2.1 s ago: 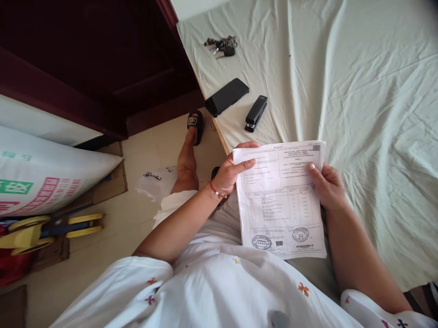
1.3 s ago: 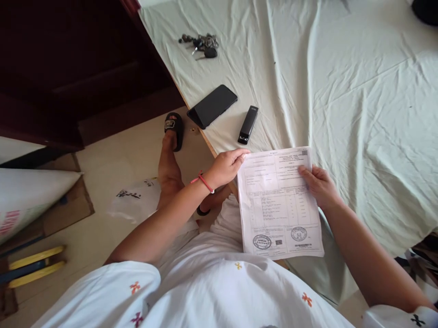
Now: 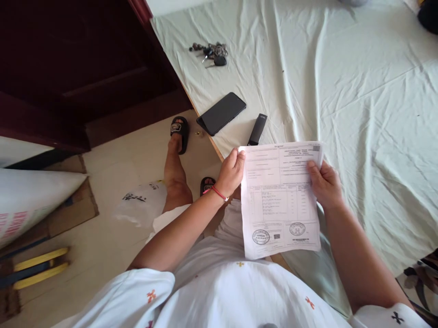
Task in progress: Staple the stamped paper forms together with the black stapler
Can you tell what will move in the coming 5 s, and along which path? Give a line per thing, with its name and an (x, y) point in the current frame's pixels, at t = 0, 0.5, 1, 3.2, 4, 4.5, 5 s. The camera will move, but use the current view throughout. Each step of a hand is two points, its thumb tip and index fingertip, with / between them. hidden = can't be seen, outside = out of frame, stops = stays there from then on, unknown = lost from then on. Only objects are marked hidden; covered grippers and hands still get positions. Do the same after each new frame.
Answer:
stack of stamped paper forms: (281, 199) (282, 201) (284, 200) (287, 212) (269, 223) (267, 209) (262, 206)
left hand: (246, 150)/(244, 161) (245, 153)/(245, 163) (243, 146)/(244, 151) (249, 151)/(251, 134) (254, 216)/(255, 205) (243, 200)/(251, 200) (243, 192)/(251, 199)
right hand: (309, 163)/(298, 160) (309, 164)/(298, 163) (301, 158)/(295, 162) (317, 177)/(307, 176) (310, 232)/(307, 213) (312, 247)/(308, 227) (309, 243)/(306, 225)

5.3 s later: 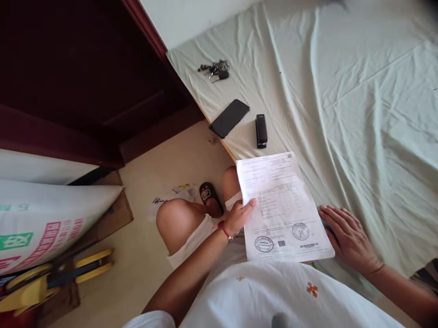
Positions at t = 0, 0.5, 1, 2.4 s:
left hand: (259, 198)/(263, 198) (261, 208)/(265, 201) (261, 212)/(263, 201) (258, 214)/(259, 207)
right hand: (325, 229)/(318, 211) (334, 174)/(315, 170) (304, 186)/(302, 180) (305, 182)/(308, 188)

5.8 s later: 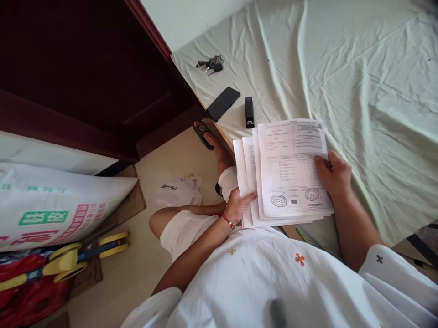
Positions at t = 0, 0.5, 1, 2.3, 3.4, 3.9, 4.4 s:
stack of stamped paper forms: (287, 173) (286, 175) (295, 165) (285, 174) (308, 162) (286, 175) (283, 173)
left hand: (259, 193)/(256, 187) (260, 194)/(256, 186) (248, 184)/(251, 183) unknown
right hand: (317, 159)/(324, 165) (307, 162)/(314, 162) (323, 156)/(324, 152) (306, 164)/(303, 160) (335, 154)/(335, 150) (309, 162)/(309, 165) (307, 163)/(305, 163)

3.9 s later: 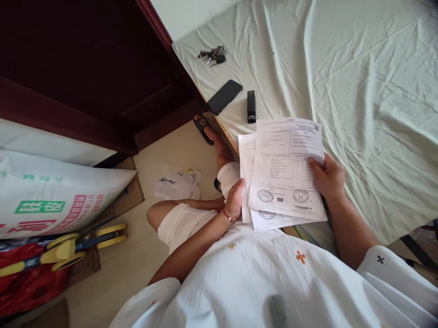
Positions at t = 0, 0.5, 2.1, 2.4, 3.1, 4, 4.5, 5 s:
stack of stamped paper forms: (286, 172) (283, 170) (287, 171) (279, 175) (276, 175) stops
right hand: (310, 159)/(310, 162) (308, 160)/(306, 160) (310, 158)/(307, 157) (303, 162)/(306, 171) (299, 164)/(309, 176) (295, 167)/(290, 163) (291, 168)/(287, 162) (291, 155)/(284, 149)

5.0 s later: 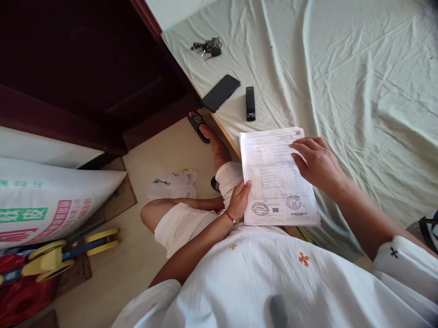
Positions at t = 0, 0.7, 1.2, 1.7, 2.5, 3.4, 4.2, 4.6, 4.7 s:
stack of stamped paper forms: (277, 177) (278, 177) (275, 169) (277, 164) (281, 164) (277, 167) (278, 157) (288, 166) (288, 165)
left hand: (252, 180)/(258, 179) (250, 176)/(258, 179) (249, 175)/(254, 181) (245, 134)/(248, 136) (255, 126)/(256, 134) (252, 130)/(251, 131) (244, 120)/(242, 119) (251, 128)/(251, 133) (246, 129)/(248, 134)
right hand: (294, 154)/(286, 148) (267, 135)/(265, 136) (262, 125)/(262, 133) (265, 121)/(264, 129) (268, 119)/(260, 116) (271, 116)/(266, 111) (287, 115)/(283, 127) (285, 122)/(291, 134) (288, 121)/(295, 133)

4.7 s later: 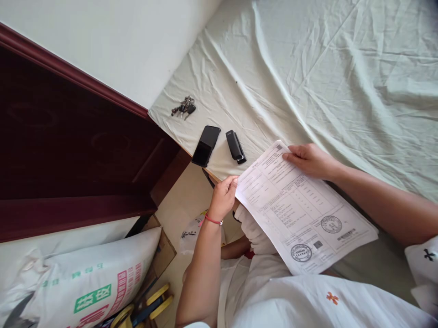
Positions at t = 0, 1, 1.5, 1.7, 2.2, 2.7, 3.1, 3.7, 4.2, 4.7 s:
stack of stamped paper forms: (301, 207) (309, 209) (310, 212) (310, 212) (310, 214) (309, 214) (310, 214) (311, 208) (304, 201) (296, 192)
left hand: (240, 178)/(245, 179) (255, 169)/(259, 169) (263, 167)/(264, 166) (262, 165)/(264, 170) (265, 165)/(268, 168) (267, 166)/(269, 168) (267, 167)/(270, 169) (258, 170)/(260, 173) (244, 177)/(243, 179) (239, 165)/(232, 164)
right hand: (281, 156)/(295, 164) (280, 158)/(296, 165) (279, 162)/(294, 168) (280, 157)/(292, 165) (283, 153)/(286, 154) (286, 151)/(287, 154) (285, 150)/(287, 154) (284, 154)/(289, 164) (287, 144)/(306, 155) (282, 136)/(305, 146)

